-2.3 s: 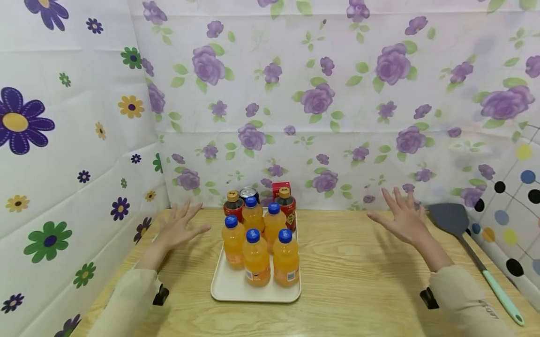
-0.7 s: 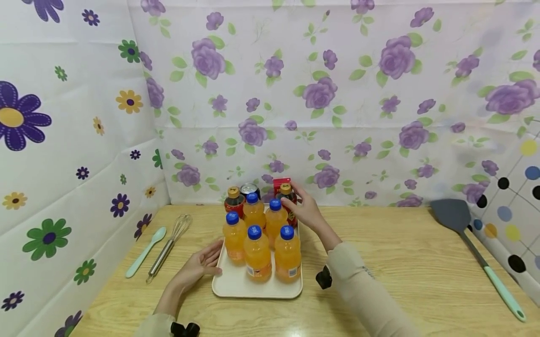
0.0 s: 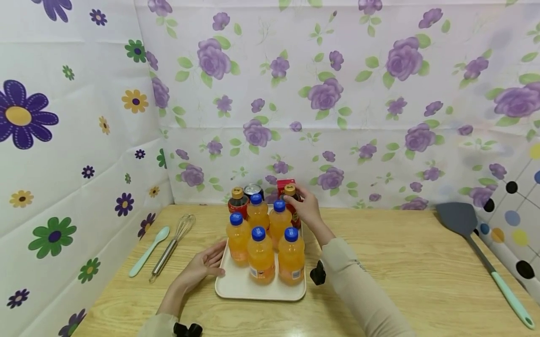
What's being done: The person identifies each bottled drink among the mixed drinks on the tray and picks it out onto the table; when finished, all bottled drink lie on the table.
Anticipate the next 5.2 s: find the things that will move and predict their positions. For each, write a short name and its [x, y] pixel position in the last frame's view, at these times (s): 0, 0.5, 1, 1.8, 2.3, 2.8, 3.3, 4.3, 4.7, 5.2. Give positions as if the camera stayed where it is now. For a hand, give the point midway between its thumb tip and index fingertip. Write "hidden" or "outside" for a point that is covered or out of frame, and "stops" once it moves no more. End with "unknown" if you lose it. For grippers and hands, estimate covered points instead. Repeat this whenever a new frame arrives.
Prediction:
dark tea bottle with red label and gold cap: [292, 206] [292, 206] [293, 207] [313, 190] [353, 182] [387, 185] [404, 198] [406, 208] stops
right hand: [285, 189] [285, 189] [287, 187] [310, 166] [351, 157] [385, 159] [403, 172] [406, 185] [409, 174] [373, 162]

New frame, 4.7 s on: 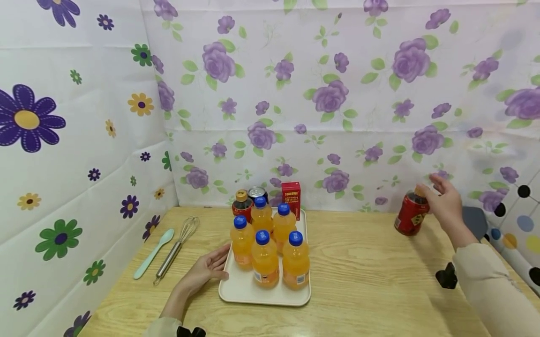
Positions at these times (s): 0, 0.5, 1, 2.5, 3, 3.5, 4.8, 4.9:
orange juice bottle with blue cap: [284, 226] [284, 226] [284, 226] [284, 226] [285, 223] [295, 206] [376, 201] [381, 202]
right hand: [416, 177] [379, 165] [331, 170] [277, 209] [278, 204] [290, 182] [374, 175] [378, 177]

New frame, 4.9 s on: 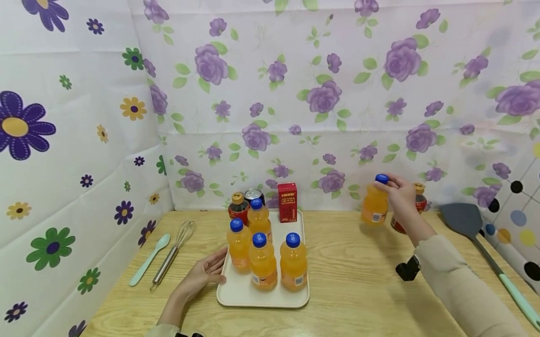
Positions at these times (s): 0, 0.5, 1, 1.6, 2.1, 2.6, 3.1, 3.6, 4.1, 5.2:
orange juice bottle with blue cap: [259, 219] [259, 219] [259, 219] [259, 219] [259, 219] [259, 219] [259, 221] [260, 221] [265, 214] [332, 202]
right hand: [373, 176] [377, 184] [377, 185] [358, 170] [313, 174] [265, 196] [250, 203] [251, 203] [259, 191] [327, 176]

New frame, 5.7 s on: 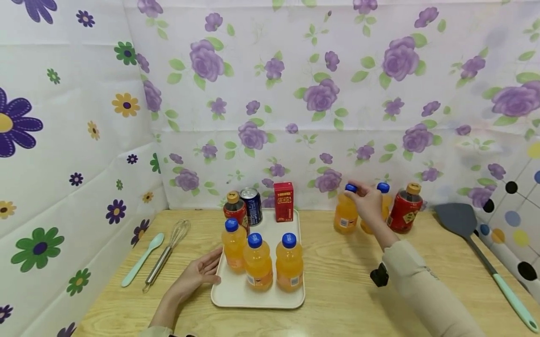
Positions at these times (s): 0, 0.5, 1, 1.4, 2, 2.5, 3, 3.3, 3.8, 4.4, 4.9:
dark tea bottle with red label and gold cap: [235, 211] [235, 211] [235, 211] [235, 211] [235, 211] [235, 211] [235, 211] [235, 211] [236, 214] [239, 216] [253, 216]
right hand: [342, 183] [346, 185] [345, 186] [343, 183] [309, 165] [266, 177] [238, 186] [229, 194] [226, 199] [228, 200] [244, 198]

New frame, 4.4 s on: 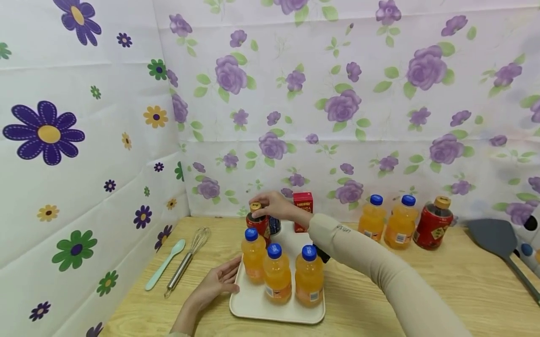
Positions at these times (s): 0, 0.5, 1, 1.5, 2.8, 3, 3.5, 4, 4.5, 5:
dark tea bottle with red label and gold cap: [258, 224] [272, 225] [307, 221] [363, 218] [449, 246] [454, 249] [455, 249] stops
right hand: [247, 208] [263, 206] [299, 195] [358, 187] [444, 211] [449, 215] [448, 218] [443, 207] [387, 208] [326, 233]

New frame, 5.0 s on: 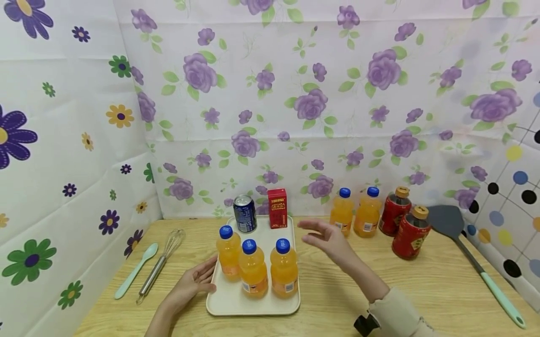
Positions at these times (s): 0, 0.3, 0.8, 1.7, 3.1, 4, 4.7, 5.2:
orange juice bottle with blue cap: [284, 270] [284, 270] [284, 270] [285, 270] [340, 229] [382, 238] stops
right hand: [298, 226] [282, 235] [272, 243] [273, 245] [337, 204] [379, 211] stops

